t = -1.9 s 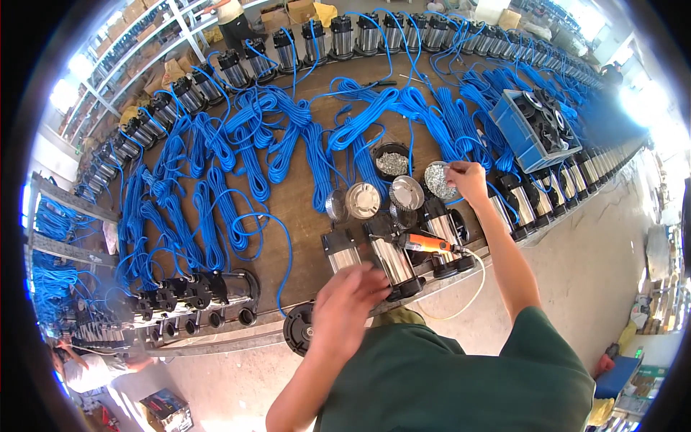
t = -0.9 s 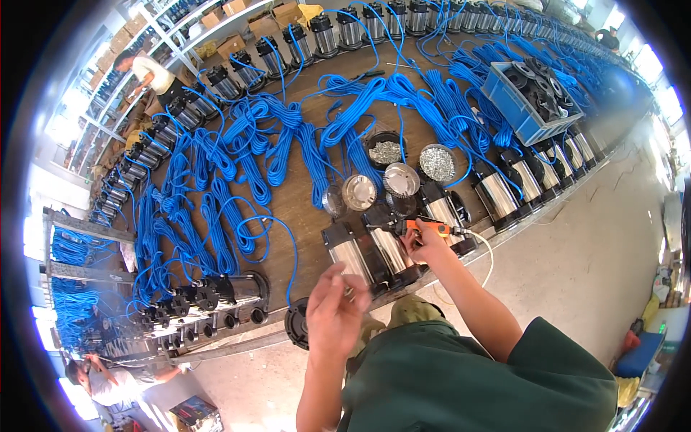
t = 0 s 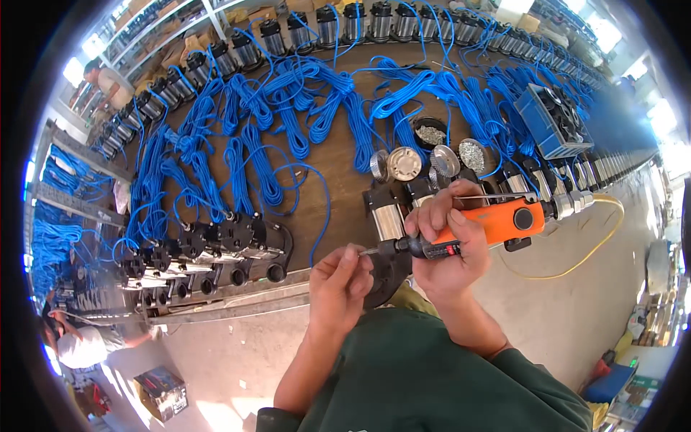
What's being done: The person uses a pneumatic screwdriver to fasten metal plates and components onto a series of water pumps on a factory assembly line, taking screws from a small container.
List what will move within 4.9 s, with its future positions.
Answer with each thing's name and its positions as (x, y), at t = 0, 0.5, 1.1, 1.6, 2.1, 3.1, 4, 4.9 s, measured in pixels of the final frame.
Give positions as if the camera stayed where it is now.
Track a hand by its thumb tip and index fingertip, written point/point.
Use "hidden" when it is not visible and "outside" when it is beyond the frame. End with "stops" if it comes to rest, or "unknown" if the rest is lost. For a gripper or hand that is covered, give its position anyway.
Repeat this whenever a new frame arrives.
orange pneumatic screwdriver: (491, 224) (430, 221) (390, 217) (367, 236) (376, 232) (336, 306) (355, 317) (358, 323)
handful of silver bolts: (362, 253) (366, 239) hidden hidden hidden (343, 301) hidden hidden
left hand: (346, 248)/(361, 250) (355, 233)/(360, 243) (355, 249)/(350, 241) (380, 303)/(335, 262) (368, 298)/(330, 268) (328, 299)/(342, 304) (373, 304)/(366, 291) (339, 304)/(336, 295)
right hand: (461, 218)/(455, 184) (420, 211)/(417, 173) (380, 222)/(376, 205) (363, 243)/(359, 219) (367, 237)/(360, 208) (371, 290)/(365, 261) (372, 301)/(368, 283) (363, 304)/(351, 290)

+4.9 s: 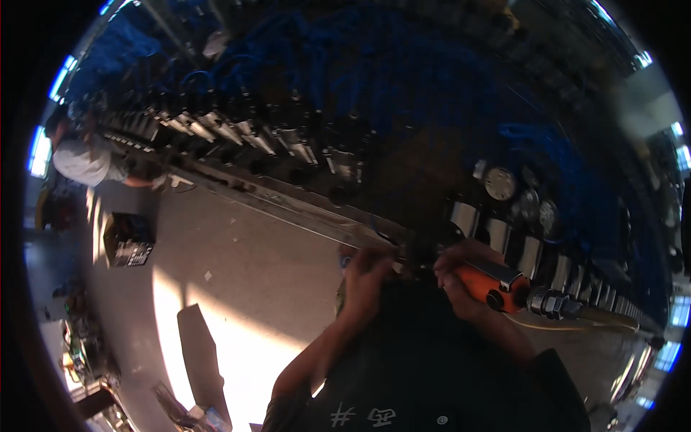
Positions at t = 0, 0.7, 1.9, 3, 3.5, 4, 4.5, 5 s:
orange pneumatic screwdriver: (488, 287) (543, 266) (518, 230) (547, 256) (558, 265) (558, 282) (511, 307) (509, 298)
handful of silver bolts: hidden (417, 248) hidden hidden (438, 246) (449, 278) hidden hidden
left hand: (394, 262)/(394, 253) (401, 234)/(412, 241) (433, 208)/(433, 223) (397, 231)/(405, 224) (427, 242)/(434, 237) (445, 274)/(450, 274) (440, 285)/(440, 269) (387, 257)/(391, 244)
right hand: (446, 276)/(446, 256) (504, 252)/(519, 229) (479, 216)/(493, 194) (507, 240)/(524, 212) (526, 255)/(538, 231) (519, 277)/(536, 256) (473, 292)/(485, 277) (473, 289)/(479, 273)

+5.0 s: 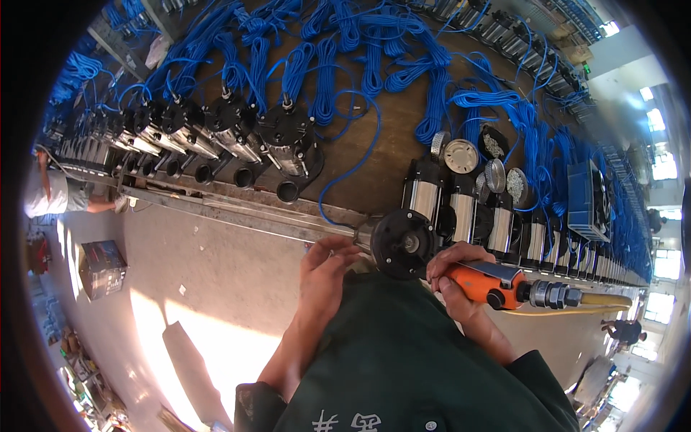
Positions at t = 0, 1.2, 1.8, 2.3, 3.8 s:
orange pneumatic screwdriver: (483, 284) (522, 291) (536, 255) (538, 255) (556, 271)
handful of silver bolts: hidden hidden (420, 227) (422, 238) (436, 236)
left hand: (343, 252)/(345, 237) (418, 206)/(414, 207) (418, 218)/(414, 224) (423, 225)/(416, 234) (429, 220)/(431, 226)
right hand: (441, 279)/(444, 260) (492, 282)/(503, 269) (504, 238)/(522, 222) (508, 244)/(523, 228) (535, 259)/(545, 240)

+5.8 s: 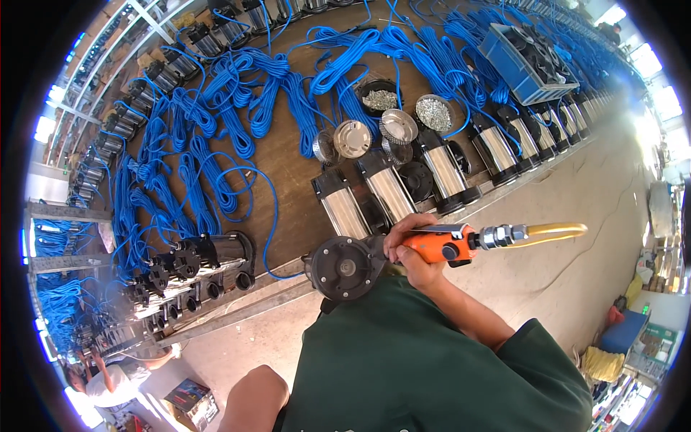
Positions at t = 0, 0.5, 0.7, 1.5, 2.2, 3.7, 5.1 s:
orange pneumatic screwdriver: (437, 245) (469, 245) (479, 246) (494, 242) (484, 240) (496, 243) (510, 263)
round steel strainer plate: (352, 139) (352, 139) (352, 139) (320, 230) (349, 269) stops
right hand: (400, 249)/(405, 227) (426, 247)/(437, 222) (447, 245)/(453, 226) (469, 241)/(472, 222) (457, 242)/(458, 225) (475, 243)/(475, 229) (496, 259)/(494, 251)

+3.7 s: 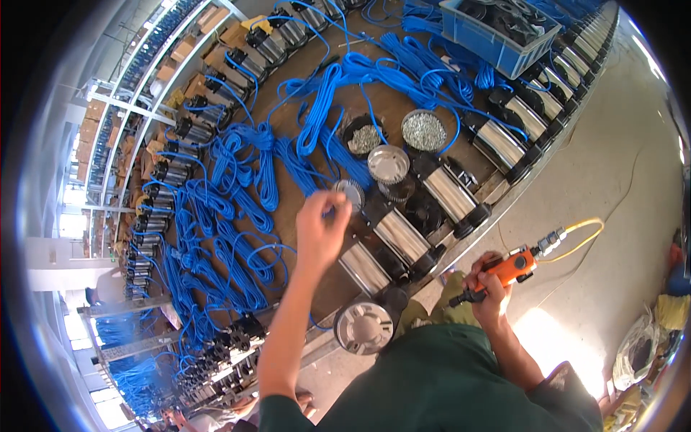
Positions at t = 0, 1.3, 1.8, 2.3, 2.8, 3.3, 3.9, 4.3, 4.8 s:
orange pneumatic screwdriver: (507, 270) (537, 274) (531, 271) (530, 275) (531, 284) (452, 318) (484, 302) (465, 310) (456, 317)
handful of small screws: hidden hidden (354, 141) (355, 139) (332, 257) (351, 323) (375, 320) hidden hidden
left hand: (348, 207)/(340, 199) (353, 133)/(355, 135) (346, 136)/(347, 135) (348, 134)/(350, 133) (325, 247)/(331, 242) (337, 329)/(348, 318) (364, 321)/(375, 310) (398, 349)/(395, 318) (384, 349)/(340, 312)
right hand: (484, 277)/(483, 260) (520, 275)/(519, 265) (514, 275)/(513, 262) (512, 278)/(511, 266) (497, 289)/(500, 249) (403, 326)/(408, 291) (442, 313)/(446, 280) (428, 315)/(434, 295) (422, 323)/(425, 303)

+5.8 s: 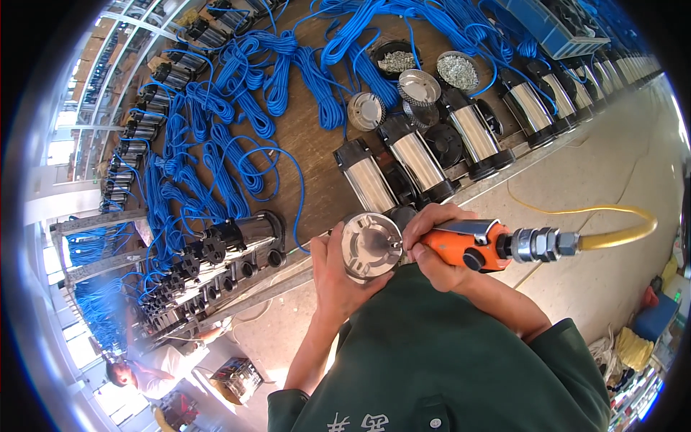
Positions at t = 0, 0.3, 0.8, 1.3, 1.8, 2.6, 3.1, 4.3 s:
orange pneumatic screwdriver: (464, 245) (461, 249) (487, 243) (471, 256) (466, 264) (462, 213) (422, 205) (464, 244)
handful of small screws: hidden hidden (311, 266) (341, 262) (346, 260) (362, 219) hidden (354, 255)
left hand: (386, 271)/(343, 224) (385, 271)/(342, 225) (302, 261)/(302, 246) (319, 251)/(337, 239) (325, 245)/(344, 235) (355, 222)/(358, 223) (310, 218)/(315, 204) (342, 253)/(350, 252)
right hand: (417, 245)/(419, 232) (412, 249)/(412, 235) (433, 245)/(441, 220) (402, 260)/(419, 229) (403, 272)/(416, 240) (404, 214)/(415, 186) (367, 217)/(370, 193) (419, 250)/(417, 211)

